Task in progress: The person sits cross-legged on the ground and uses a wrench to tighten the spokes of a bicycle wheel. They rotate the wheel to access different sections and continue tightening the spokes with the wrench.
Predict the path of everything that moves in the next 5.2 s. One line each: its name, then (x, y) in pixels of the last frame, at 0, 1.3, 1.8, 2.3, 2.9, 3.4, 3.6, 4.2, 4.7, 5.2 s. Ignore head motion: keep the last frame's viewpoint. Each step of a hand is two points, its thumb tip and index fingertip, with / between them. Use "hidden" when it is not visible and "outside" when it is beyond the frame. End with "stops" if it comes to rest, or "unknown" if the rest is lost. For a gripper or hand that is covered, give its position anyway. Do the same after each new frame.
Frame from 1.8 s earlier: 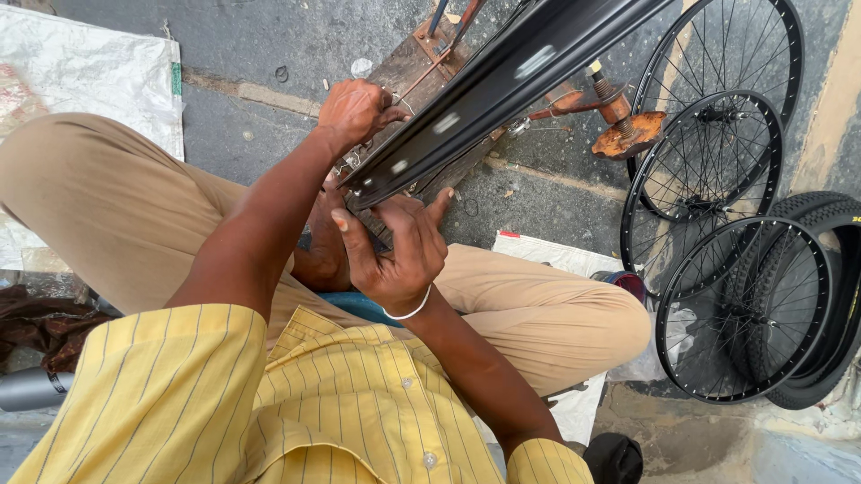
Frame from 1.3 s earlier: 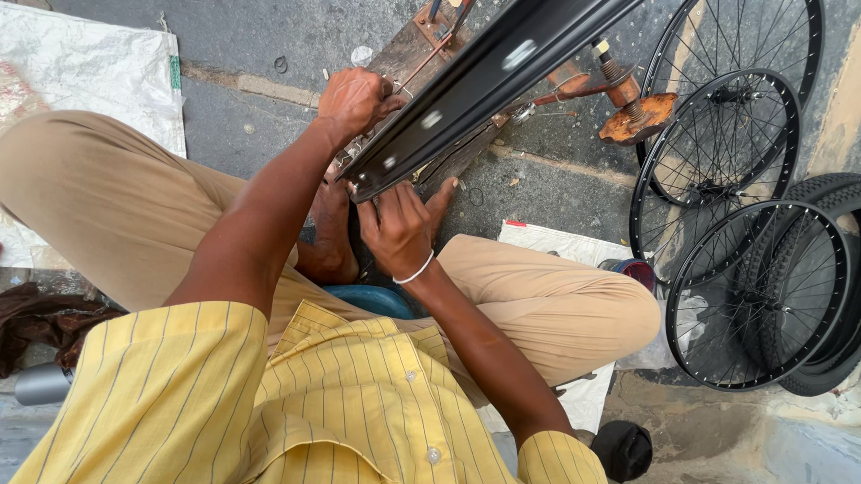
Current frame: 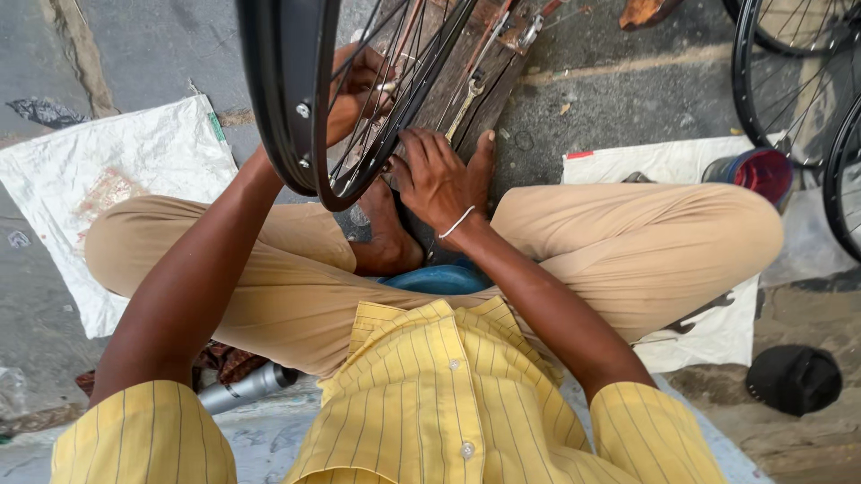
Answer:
black spoked bicycle wheel: (357, 81) (373, 87) (362, 86) (367, 89) (370, 89) (368, 89) (375, 95) (362, 75) (376, 84) (348, 77)
small round metal spoke wrench: (386, 89) (402, 117) (398, 127) (390, 139) (386, 152) (375, 174) (378, 177) (375, 168) (390, 174) (390, 153)
left hand: (380, 91)/(379, 73) (386, 116)/(390, 96) (377, 122)/(383, 98) (380, 139)/(390, 119) (366, 141)/(377, 129) (355, 140)/(380, 133) (345, 152)/(384, 148) (358, 148)/(402, 152) (393, 176)/(402, 173) (391, 163)/(379, 149)
right hand: (398, 160)/(408, 133) (395, 164)/(405, 137) (391, 165)/(401, 146) (388, 166)/(399, 144) (384, 174)/(402, 134) (363, 202)/(383, 168) (361, 208)/(383, 168) (366, 198)/(390, 170) (375, 198)/(393, 181) (391, 170)/(399, 150)

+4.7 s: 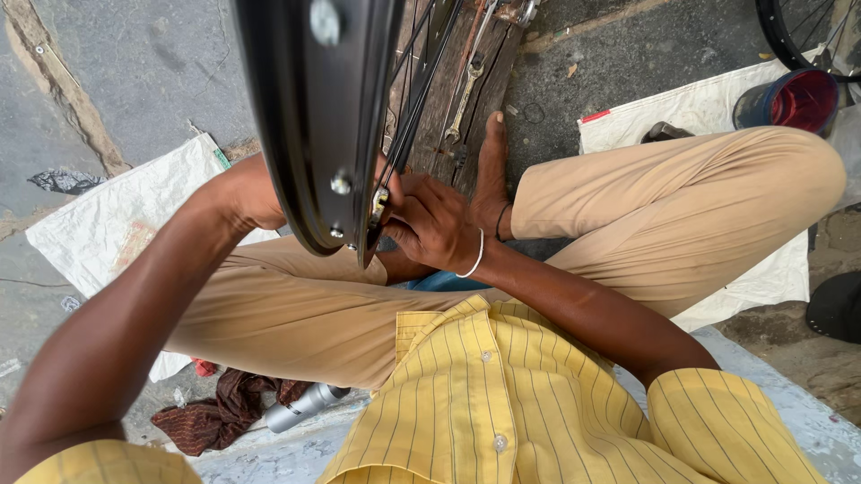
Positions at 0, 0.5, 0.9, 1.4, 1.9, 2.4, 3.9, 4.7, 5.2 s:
black spoked bicycle wheel: (350, 108) (324, 102) (324, 100) (330, 98) (338, 98) (336, 101) (336, 92) (333, 58) (318, 61)
small round metal spoke wrench: (378, 204) (379, 176) (377, 179) (378, 179) (353, 144) (389, 170) (378, 177) hidden hidden
left hand: (379, 209)/(391, 199) (382, 187)/(368, 172) (378, 184)/(361, 177) (373, 181)/(365, 169) (346, 136)/(345, 126) (395, 175)/(367, 170) (392, 188)/(381, 168) (263, 102)/(254, 64) (303, 40)/(321, 36)
right hand: (373, 225)/(388, 203) (388, 186)/(392, 165) (384, 190)/(391, 169) (387, 185)/(392, 163) (395, 178)/(401, 152) (395, 181)/(400, 155) (393, 180)/(399, 157) (386, 199)/(394, 187) unknown

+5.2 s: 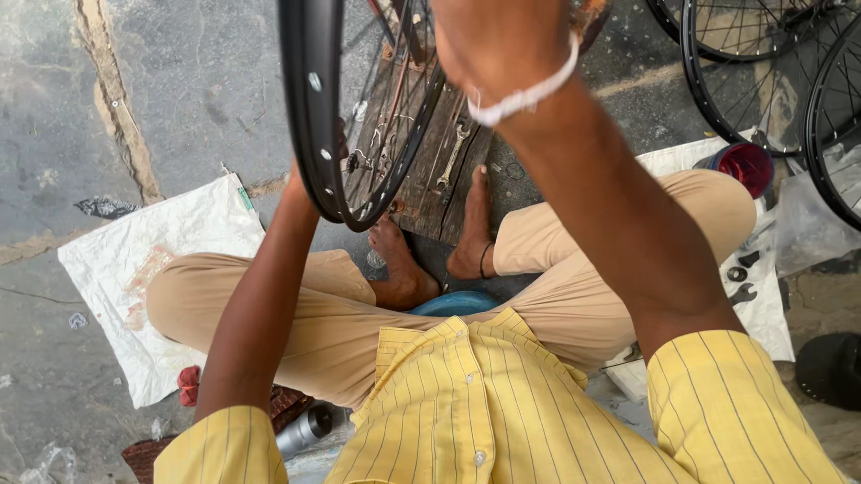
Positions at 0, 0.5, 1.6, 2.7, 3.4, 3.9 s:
black spoked bicycle wheel: (328, 109) (310, 97) (319, 113) (373, 96) (303, 104) (321, 100)
left hand: (317, 109)/(331, 106) (366, 124)/(360, 126) (373, 119)/(366, 131) (369, 118)/(360, 130) (364, 123)/(358, 135) (367, 117)/(360, 138)

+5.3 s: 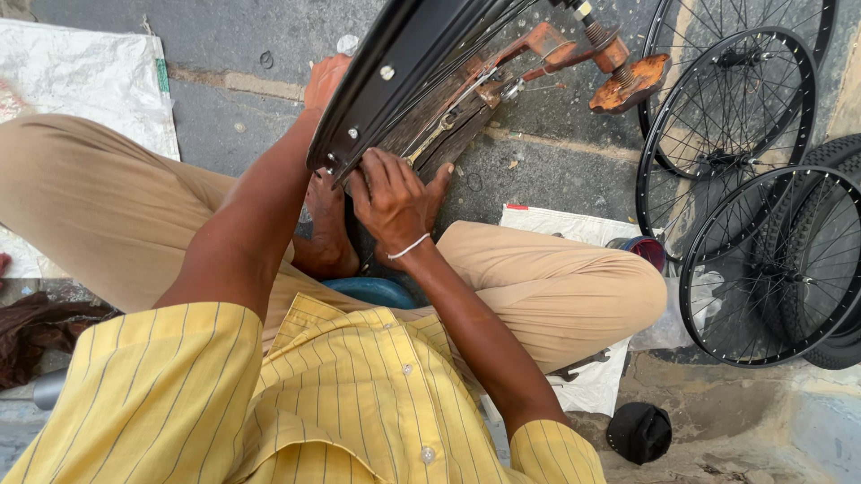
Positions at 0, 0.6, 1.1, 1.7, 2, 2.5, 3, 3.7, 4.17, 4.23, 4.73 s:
black spoked bicycle wheel: (410, 74) (407, 74) (381, 82) (359, 78) (357, 77) (356, 71) (355, 71) (367, 69) (381, 77) (374, 73) (383, 58)
small round metal spoke wrench: hidden hidden (365, 120) (372, 144) (372, 154) (369, 143) (363, 162) (355, 170) (367, 191) (361, 194) (359, 175)
left hand: (372, 84)/(364, 73) (336, 30)/(338, 34) (359, 100)/(369, 94) (365, 152)/(364, 118) (377, 155)/(365, 123) (371, 160)/(372, 119) (370, 163)/(357, 138) (361, 157)/(368, 163) (370, 156)/(386, 191) (365, 170)/(383, 192) (372, 184)/(351, 171)
right hand: (356, 173)/(368, 155) (354, 182)/(368, 164) (353, 181)/(363, 169) (351, 180)/(366, 165) (349, 182)/(364, 168) (343, 183)/(363, 169) (347, 184)/(362, 171) (345, 196)/(362, 190) (347, 223)/(364, 220) (344, 221)/(362, 216) (375, 216)/(408, 183)

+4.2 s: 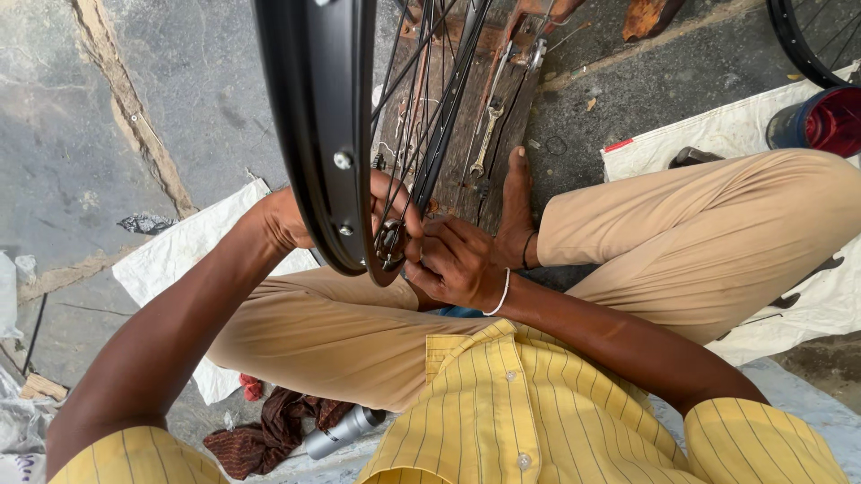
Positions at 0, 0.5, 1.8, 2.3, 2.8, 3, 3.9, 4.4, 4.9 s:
black spoked bicycle wheel: (370, 114) (352, 108) (380, 116) (389, 99) (386, 122) (380, 130) (375, 132) (369, 132) hidden
small round metal spoke wrench: (389, 239) (385, 220) (563, 27) (443, 129) stops
left hand: (376, 220)/(414, 223) (394, 226)/(382, 216) (256, 46)/outside (320, 175)/(346, 181) (380, 178)/(387, 187) (374, 171)/(390, 189) (407, 183)/(381, 163) (396, 182)/(380, 172) unknown
right hand: (407, 256)/(419, 246) (410, 253)/(426, 210) (548, 75)/(573, 42) (443, 145)/(446, 130) stops

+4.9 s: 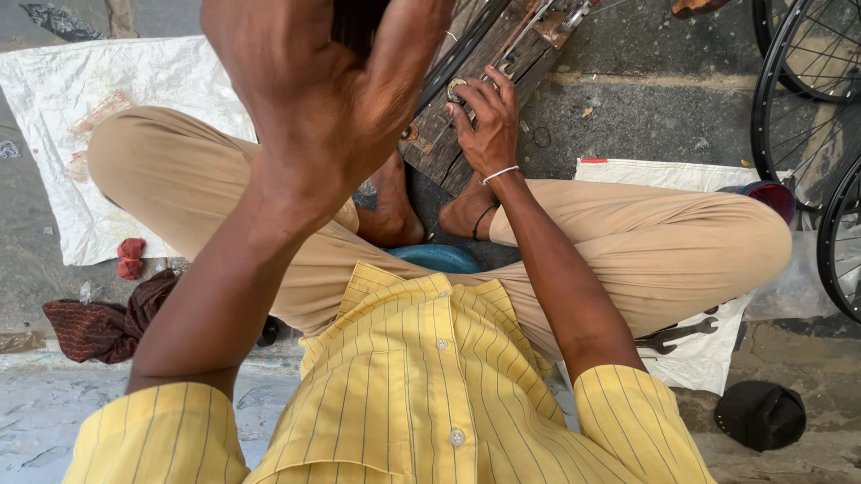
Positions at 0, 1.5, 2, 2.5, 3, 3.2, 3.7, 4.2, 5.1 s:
black spoked bicycle wheel: hidden (408, 52) (410, 50) outside outside outside outside outside outside
small round metal spoke wrench: (457, 90) (457, 90) (459, 90) (423, 91) (458, 67) (477, 54) (552, 1) hidden hidden
right hand: (451, 104)/(457, 90) (453, 106)/(456, 91) (451, 106)/(457, 91) (417, 109)/(430, 74) outside outside (531, 32)/outside (465, 43)/outside (461, 48)/outside

